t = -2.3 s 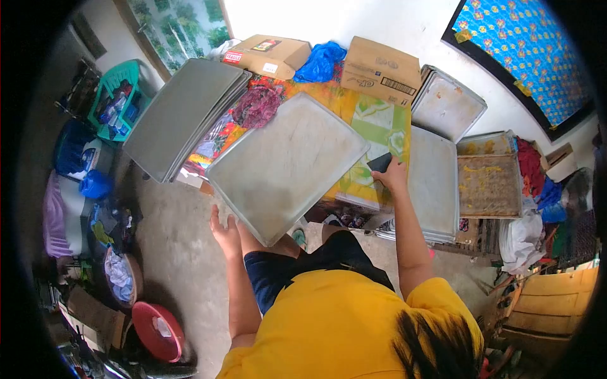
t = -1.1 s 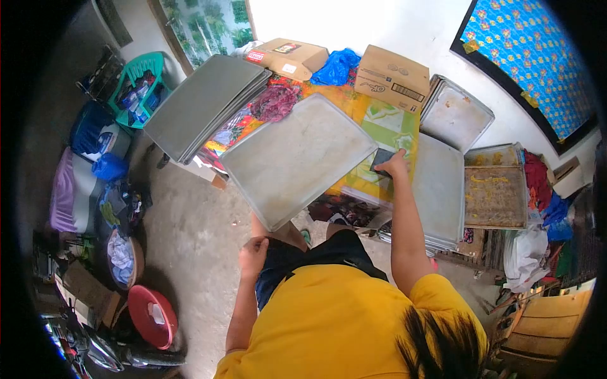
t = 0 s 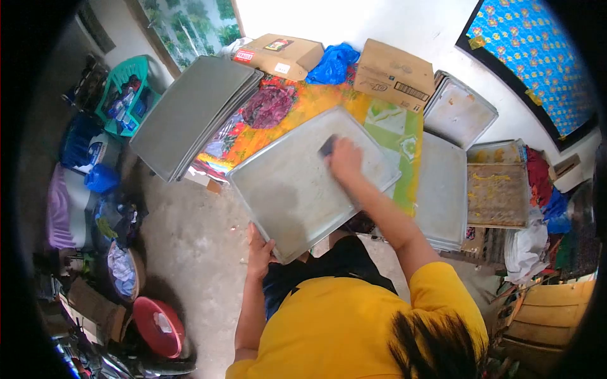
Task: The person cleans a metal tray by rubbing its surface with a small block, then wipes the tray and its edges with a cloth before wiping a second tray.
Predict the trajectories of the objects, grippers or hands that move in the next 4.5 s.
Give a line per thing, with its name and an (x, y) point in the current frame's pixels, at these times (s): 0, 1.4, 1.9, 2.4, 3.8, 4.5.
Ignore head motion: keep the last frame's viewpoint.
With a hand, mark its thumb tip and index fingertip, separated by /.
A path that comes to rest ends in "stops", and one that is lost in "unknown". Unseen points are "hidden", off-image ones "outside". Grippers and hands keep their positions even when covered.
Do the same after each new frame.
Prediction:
silver metal baking tray: (313, 182) (304, 182) (313, 178) (311, 181) (316, 170) (320, 168)
small dark scraper block: (329, 147) (346, 125) (310, 172) (329, 150) (356, 164) (349, 159)
left hand: (274, 246)/(261, 224) (277, 247)/(268, 229) (273, 244)/(266, 230) (277, 252)/(272, 236) (279, 240)/(264, 224) (291, 245)/(276, 225)
right hand: (335, 153)/(344, 137) (340, 133)/(358, 120) (318, 181)/(328, 158) (321, 163)/(334, 145) (353, 176)/(369, 153) (343, 172)/(361, 152)

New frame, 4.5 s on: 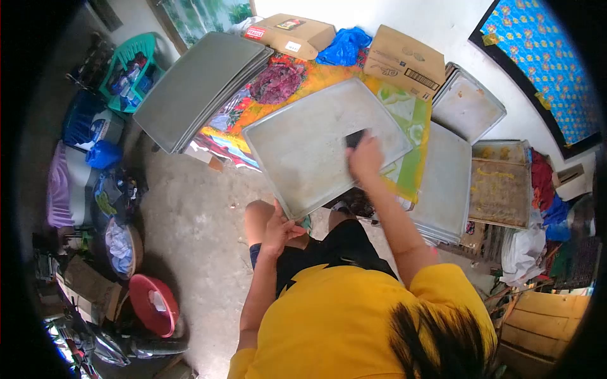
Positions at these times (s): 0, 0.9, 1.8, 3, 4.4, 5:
silver metal baking tray: (325, 146) (329, 142) (332, 138) (334, 132) stops
small dark scraper block: (356, 139) (406, 133) (357, 102) (384, 120) (326, 162) (299, 142)
left hand: (291, 222)/(277, 201) (295, 215)/(281, 193) (290, 212)/(277, 196) (298, 200)/(278, 181) (329, 219)/(299, 203) (333, 220)/(303, 205)
right hand: (349, 152)/(368, 133) (398, 137)/(422, 130) (354, 111)/(370, 94) (379, 130)/(397, 109) (331, 176)/(335, 145) (303, 154)/(308, 124)

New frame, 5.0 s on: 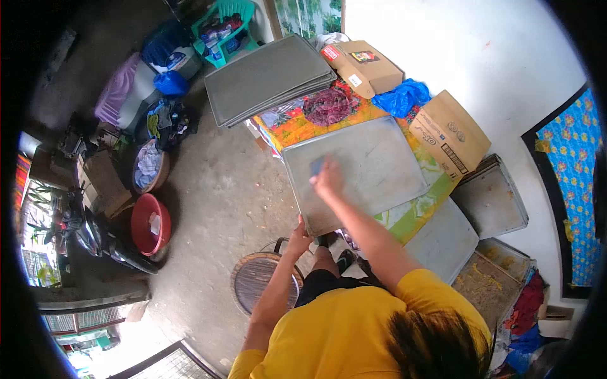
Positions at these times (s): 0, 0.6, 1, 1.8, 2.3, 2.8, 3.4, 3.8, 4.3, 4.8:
small dark scraper block: (319, 167) (344, 160) (354, 166) (364, 176) (411, 168) (413, 177) (433, 178) (419, 171) (338, 163) (394, 125)
left hand: (313, 239)/(298, 216) (314, 238)/(300, 214) (315, 238)/(307, 218) (314, 237)/(316, 229) (315, 232)/(297, 213) stops
right hand: (317, 177)/(333, 155) (330, 168)/(351, 154) (343, 176)/(362, 159) (353, 185)/(376, 169) (402, 174)/(425, 165) (404, 184)/(425, 174) (424, 183)/(447, 176) (409, 178)/(433, 168) (339, 174)/(353, 150) (385, 133)/(406, 119)

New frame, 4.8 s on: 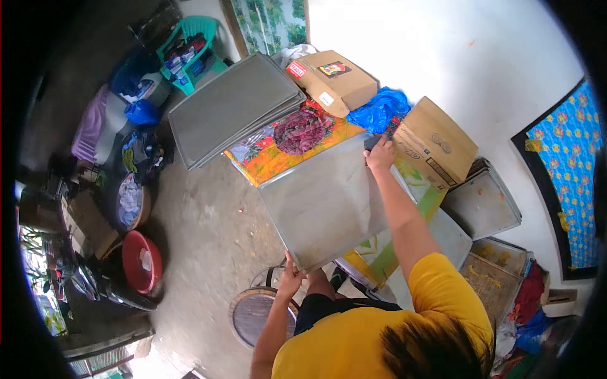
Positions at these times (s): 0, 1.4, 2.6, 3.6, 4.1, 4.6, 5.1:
small dark scraper block: (373, 143) (278, 201) (321, 190) (337, 156) (291, 171) (294, 168) (272, 180)
right hand: (364, 152)/(385, 135) (274, 214)/(288, 185) (316, 202)/(329, 180) (332, 165)/(349, 147) (292, 183)/(301, 158) (292, 180)/(303, 157) (279, 188)/(272, 162)

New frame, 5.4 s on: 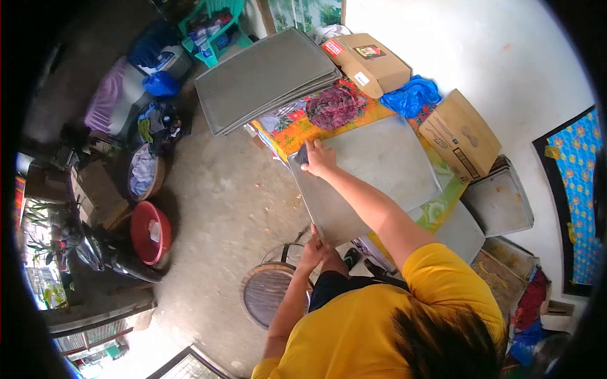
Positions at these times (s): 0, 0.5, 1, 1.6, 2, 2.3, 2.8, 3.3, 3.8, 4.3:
silver metal baking tray: (363, 178) (363, 177) (363, 178) (366, 181) stops
small dark scraper block: (303, 154) (326, 167) (325, 186) (388, 184) (373, 194) (369, 197) (374, 197) (339, 210) (324, 211) (441, 172)
left hand: (327, 246)/(309, 224) (327, 246)/(311, 223) (325, 245)/(326, 240) (331, 261)/(331, 244) (331, 265)/(333, 245) (330, 266)/(332, 247) (330, 265)/(333, 245) (332, 267)/(335, 246) (332, 266)/(335, 247) (325, 256)/(328, 243)
right hand: (305, 164)/(310, 139) (320, 182)/(334, 159) (322, 196)/(339, 175) (372, 194)/(395, 177) (356, 211)/(378, 189) (361, 212)/(382, 188) (364, 211)/(385, 188) (333, 225)/(352, 201) (320, 227)/(339, 200) (431, 181)/(455, 167)

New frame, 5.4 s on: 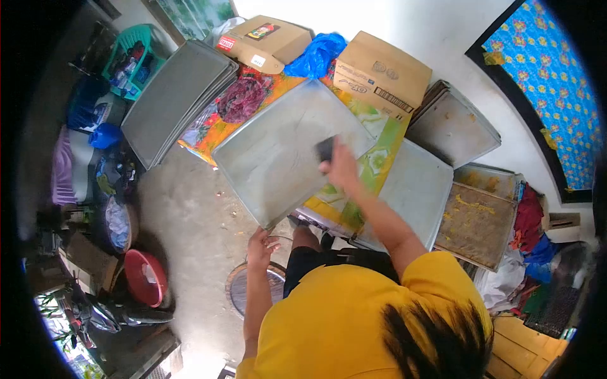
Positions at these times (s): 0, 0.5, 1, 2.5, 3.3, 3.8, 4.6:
silver metal baking tray: (293, 151) (291, 152) (288, 154) (306, 146) (312, 146) stops
small dark scraper block: (326, 149) (322, 141) (340, 137) (405, 174) (404, 177) (411, 176) (408, 194)
left hand: (265, 232)/(268, 222) (267, 231)/(270, 223) (268, 234)/(270, 223) (284, 206)/(267, 185) (349, 196)/(356, 174) (372, 192)/(384, 167) (379, 202)/(384, 198)
right hand: (324, 166)/(340, 138) (320, 156)/(336, 130) (336, 148)/(354, 123) (394, 180)/(423, 174) (396, 183)/(418, 177) (404, 183)/(426, 177) (404, 197)/(422, 193)

